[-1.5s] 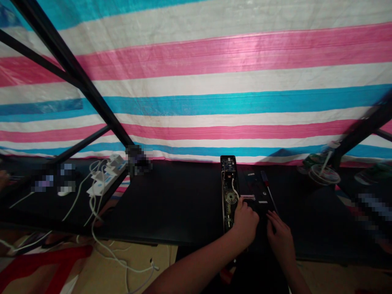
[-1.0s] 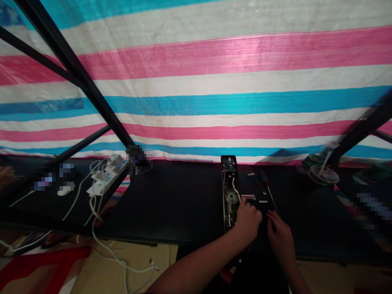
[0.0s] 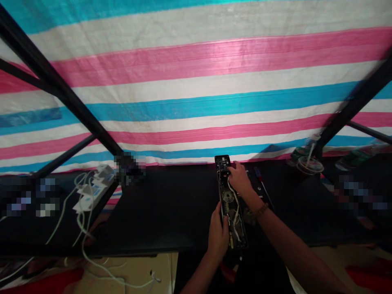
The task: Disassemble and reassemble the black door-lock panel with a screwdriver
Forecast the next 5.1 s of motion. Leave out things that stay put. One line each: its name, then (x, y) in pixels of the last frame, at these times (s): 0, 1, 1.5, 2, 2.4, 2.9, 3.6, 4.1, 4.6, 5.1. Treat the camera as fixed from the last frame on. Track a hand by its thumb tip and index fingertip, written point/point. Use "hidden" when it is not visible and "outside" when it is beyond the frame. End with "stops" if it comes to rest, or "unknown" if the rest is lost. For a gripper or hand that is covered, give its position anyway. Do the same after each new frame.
white ribbon cable: (237, 203) (234, 198) (263, 199) (258, 199) (254, 197) stops
right hand: (232, 174)/(228, 170) (233, 167)/(227, 166) (256, 166)/(255, 163) (250, 171)/(245, 169) (220, 176)/(215, 170) (219, 172)/(218, 174) (220, 172)/(219, 175) (210, 173)/(207, 175) (221, 178)/(216, 173) (221, 182)/(217, 175)

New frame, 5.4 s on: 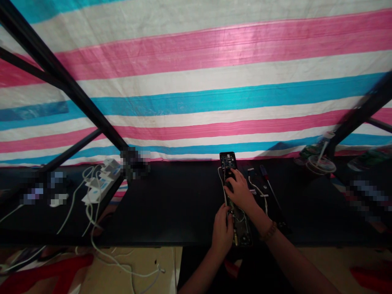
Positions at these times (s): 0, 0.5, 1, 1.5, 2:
right hand: (227, 186)/(225, 183) (226, 187)/(224, 188) (225, 178)/(223, 176) (226, 175)/(224, 177) (228, 183)/(224, 184)

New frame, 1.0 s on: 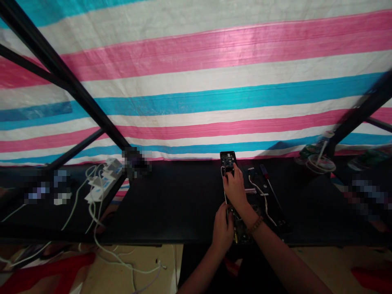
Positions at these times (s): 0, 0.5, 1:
right hand: (225, 177)/(224, 175) (226, 174)/(224, 176) (228, 182)/(224, 183)

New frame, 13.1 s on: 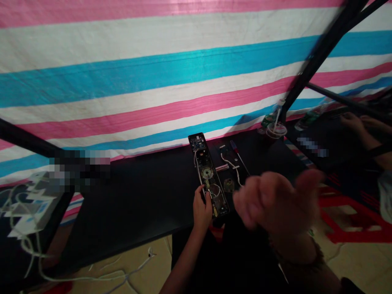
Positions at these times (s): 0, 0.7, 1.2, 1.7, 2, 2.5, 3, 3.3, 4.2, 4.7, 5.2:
right hand: (268, 172)/(244, 194) (215, 185)/(210, 174) (212, 187)/(209, 174) (215, 186)/(217, 171) (216, 186)/(216, 172) stops

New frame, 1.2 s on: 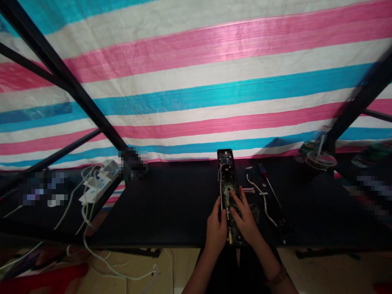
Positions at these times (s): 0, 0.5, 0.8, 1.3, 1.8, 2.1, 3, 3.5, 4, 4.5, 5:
right hand: (232, 207)/(231, 192) (236, 206)/(240, 191) (236, 207)/(239, 192) (239, 206)/(239, 193) (239, 206)/(239, 192) (239, 206)/(239, 192) (238, 208)/(238, 192) (237, 210)/(238, 193) (237, 207)/(238, 193) (239, 204)/(238, 193) (240, 205)/(239, 192)

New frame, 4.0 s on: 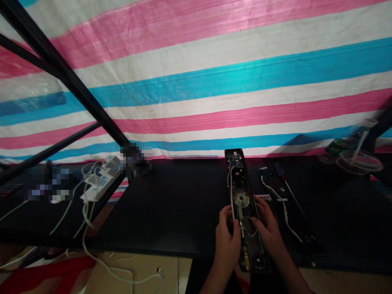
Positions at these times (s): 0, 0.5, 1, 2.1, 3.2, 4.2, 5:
right hand: (252, 215)/(253, 198) (255, 212)/(253, 197) (257, 213)/(254, 197) (256, 213)/(254, 197) (242, 185)/(238, 174) (230, 174)/(225, 169) (232, 179)/(229, 179)

